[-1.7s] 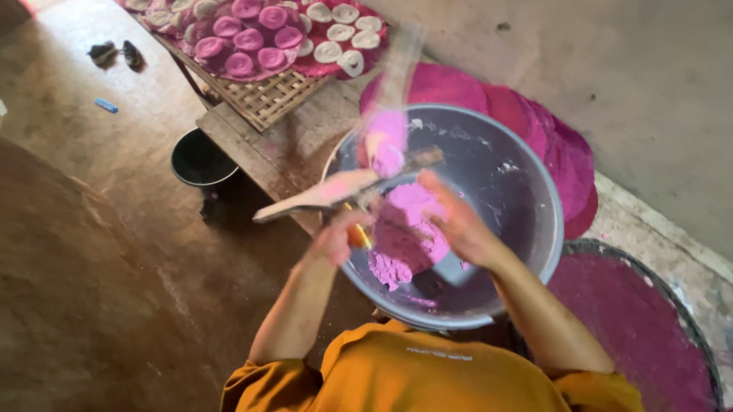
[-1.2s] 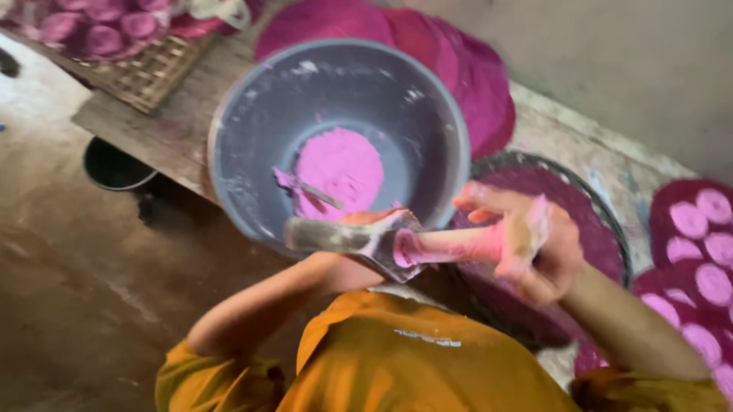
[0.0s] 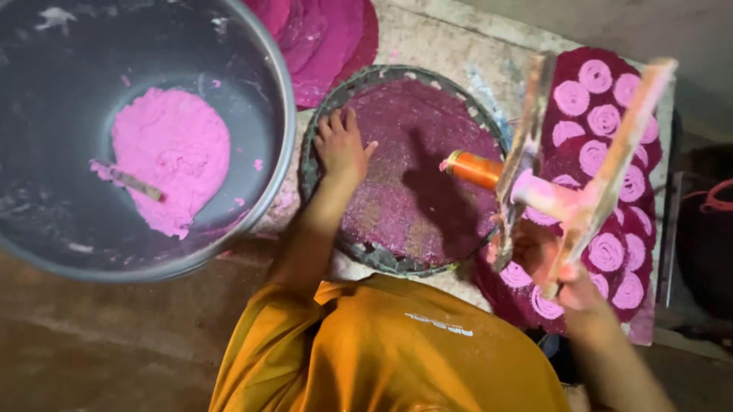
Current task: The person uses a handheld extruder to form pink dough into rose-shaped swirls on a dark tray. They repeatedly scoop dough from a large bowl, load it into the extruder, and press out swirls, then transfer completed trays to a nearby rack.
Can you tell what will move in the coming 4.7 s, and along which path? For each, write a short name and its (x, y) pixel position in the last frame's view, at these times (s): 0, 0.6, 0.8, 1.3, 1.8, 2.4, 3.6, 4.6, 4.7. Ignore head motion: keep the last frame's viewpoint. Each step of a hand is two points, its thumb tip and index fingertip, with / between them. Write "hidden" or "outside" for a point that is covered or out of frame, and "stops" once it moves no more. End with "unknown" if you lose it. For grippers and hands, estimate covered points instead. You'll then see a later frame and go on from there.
wooden dough press with copper nozzle: (544, 192) (631, 192) (650, 199) (501, 167) (437, 196) (422, 179) (409, 169) (454, 178) (462, 188)
round maroon mesh mat: (415, 169) (479, 90) (419, 117) (384, 153) (391, 154) stops
left hand: (370, 146)/(348, 110) (422, 142)/(456, 123) (407, 198)/(434, 185) (401, 232)/(409, 199) (354, 148)/(370, 116) (325, 105)/(341, 108) (298, 79)/(326, 89) (348, 85)/(394, 90) (369, 136)/(406, 119)
right hand: (564, 274)/(506, 229) (609, 276)/(580, 208) (634, 270)/(587, 205) (544, 224)/(477, 200) (494, 224)/(463, 242) (469, 210)/(462, 234) (462, 203)/(450, 229) (514, 214)/(493, 227) (523, 228)/(492, 236)

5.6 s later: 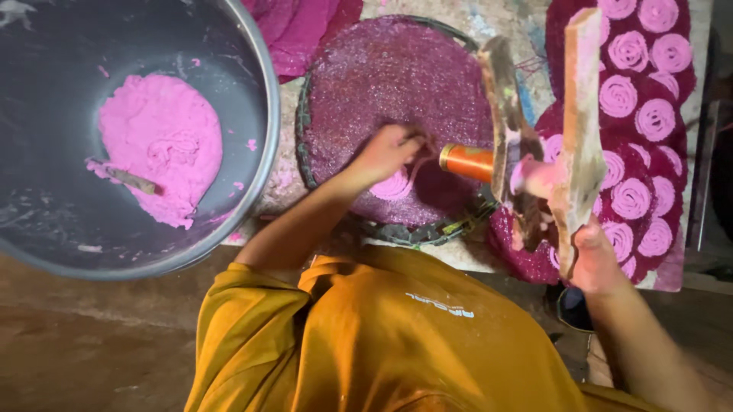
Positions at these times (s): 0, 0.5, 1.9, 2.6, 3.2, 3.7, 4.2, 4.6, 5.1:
wooden dough press with copper nozzle: (544, 174) (559, 178) (565, 176) (490, 150) (405, 166) (418, 170) (424, 166) (407, 169) (395, 159)
round maroon mesh mat: (399, 120) (399, 120) (399, 120) (395, 141) (417, 132) stops
dark round woven tray: (403, 132) (403, 132) (403, 132) (405, 142) (425, 141) stops
left hand: (419, 144)/(429, 145) (387, 135)/(393, 126) (278, 163)/(275, 132) (361, 190)/(319, 144) (297, 98)/(326, 114) (286, 99)/(323, 114) (287, 94)/(331, 108) (265, 93)/(314, 109) (256, 80)/(306, 96)
right hand: (591, 232)/(541, 196) (589, 238)/(528, 199) (586, 244)/(525, 192) (531, 201)/(481, 186) (449, 188)/(446, 193) (461, 186)/(457, 189) (474, 185)/(474, 201) (460, 189)/(458, 206) (447, 182)/(445, 196)

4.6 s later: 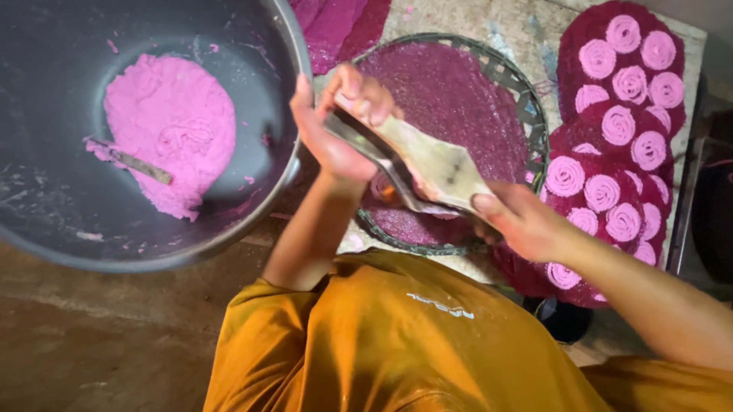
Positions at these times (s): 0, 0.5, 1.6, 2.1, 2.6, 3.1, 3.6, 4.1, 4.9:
wooden dough press with copper nozzle: (433, 169) (422, 158) (573, 143) (565, 169) (559, 174) (558, 175) (559, 168) (544, 170) (547, 159)
round maroon mesh mat: (441, 124) (441, 124) (441, 124) (441, 124) (441, 124) (441, 124) (441, 124) (441, 124) (420, 141)
left hand: (300, 78)/(348, 100) (292, 64)/(341, 86) (462, 152)/(466, 151) (411, 132)/(417, 126) (390, 156)/(388, 140) (365, 166)/(372, 153) (229, 152)/(231, 121) (366, 185)/(376, 160) (341, 157)/(334, 140)
right hand: (482, 193)/(473, 210) (470, 185)/(462, 199) (614, 199)/(566, 181) (593, 222)/(543, 204) (579, 228)/(526, 210) (577, 230)/(523, 208) (582, 222)/(524, 205) (567, 225)/(516, 204) (570, 211)/(515, 195)

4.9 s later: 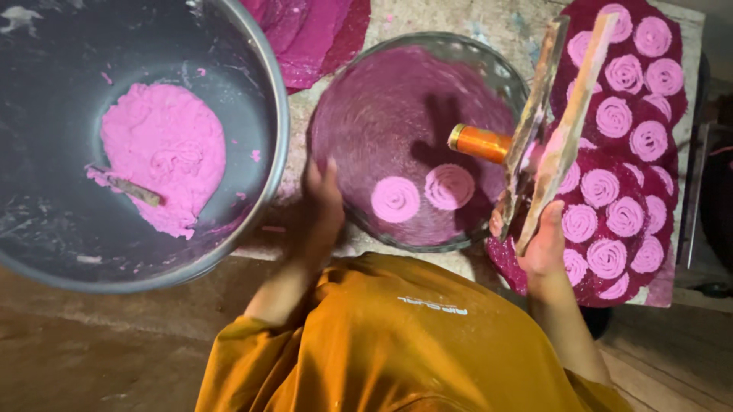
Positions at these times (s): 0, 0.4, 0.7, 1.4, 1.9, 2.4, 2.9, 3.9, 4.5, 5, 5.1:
wooden dough press with copper nozzle: (538, 154) (478, 154) (486, 149) (529, 170) (563, 176) (563, 175) (524, 169) (428, 148) (434, 143) (432, 138) (421, 144)
round maroon mesh mat: (412, 143) (411, 146) (411, 141) (419, 143) (429, 125) (437, 136) (432, 139) (451, 138) stops
dark round woven tray: (421, 142) (420, 129) (424, 126) (426, 130) (437, 119) (442, 128) (441, 134) (451, 135) stops
left hand: (335, 163)/(327, 146) (361, 198)/(318, 152) (363, 168)/(348, 133) (357, 186)/(357, 182) (382, 207)/(383, 191) (377, 204)/(375, 177) (373, 187)/(334, 159) (344, 85)/(358, 103) (344, 65)/(360, 86) (343, 58)/(357, 81) (332, 63)/(346, 87)
right hand: (565, 206)/(509, 192) (526, 192)/(481, 191) (535, 186)/(493, 187) (567, 220)/(517, 213) (591, 230)/(543, 207) (593, 227)/(537, 208) (561, 211)/(518, 211) (465, 163)/(470, 170) (478, 162)/(477, 168) (475, 159)/(473, 163) (466, 164)/(468, 175)

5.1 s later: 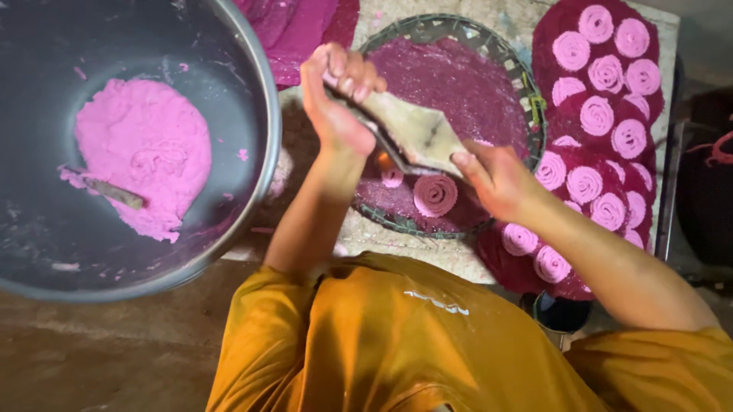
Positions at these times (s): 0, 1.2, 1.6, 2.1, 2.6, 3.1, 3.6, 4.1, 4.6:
wooden dough press with copper nozzle: (412, 135) (433, 102) (414, 105) (392, 113) (454, 103) (551, 177) stops
left hand: (321, 53)/(336, 78) outside/(360, 27) outside/(345, 33) (327, 110)/(334, 90) (356, 176)/(351, 153) (348, 182)/(351, 166) (346, 183)/(339, 175) (378, 209)/(381, 206) (399, 207)/(402, 204)
right hand: (458, 154)/(460, 166) (480, 124)/(487, 145) (461, 120)/(461, 141) (445, 131)/(453, 150) (494, 144)/(474, 156) (568, 222)/(530, 208) (569, 225)/(531, 215) stops

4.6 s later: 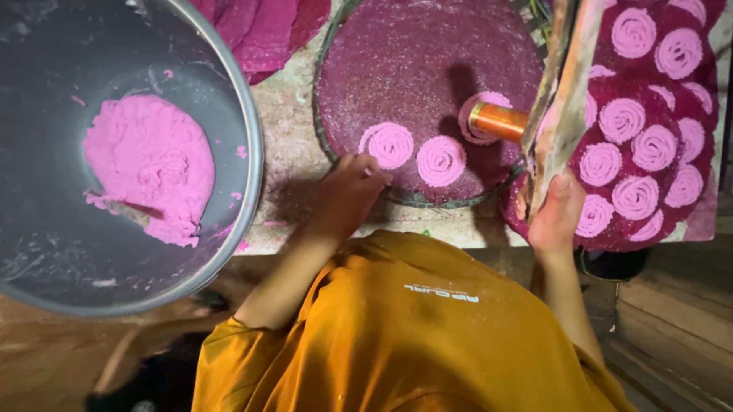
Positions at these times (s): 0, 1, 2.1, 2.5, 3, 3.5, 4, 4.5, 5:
wooden dough press with copper nozzle: (550, 128) (546, 134) (547, 134) (542, 131) (525, 120) (272, 169) (277, 180) (279, 172) (318, 172)
round maroon mesh mat: (426, 97) (426, 97) (426, 97) (426, 97) (426, 97) (426, 97) (408, 87) (401, 87) (358, 89)
dark round woven tray: (431, 96) (431, 96) (431, 96) (431, 96) (431, 96) (415, 87) (416, 82) (408, 83) (367, 95)
left hand: (381, 187)/(384, 183) (399, 182)/(401, 179) (388, 172)/(402, 160) (391, 192)/(405, 169) (386, 171)/(401, 136) (329, 181)/(329, 138) (319, 189)/(310, 169) (321, 181)/(316, 169) (317, 208)/(321, 193)
right hand: (567, 180)/(532, 168) (562, 185)/(532, 166) (560, 187)/(531, 167) (558, 186)/(529, 167) (535, 183)/(514, 157) (431, 141)/(423, 123) (402, 168)/(387, 154) (400, 174)/(389, 161) (384, 209)/(377, 134)

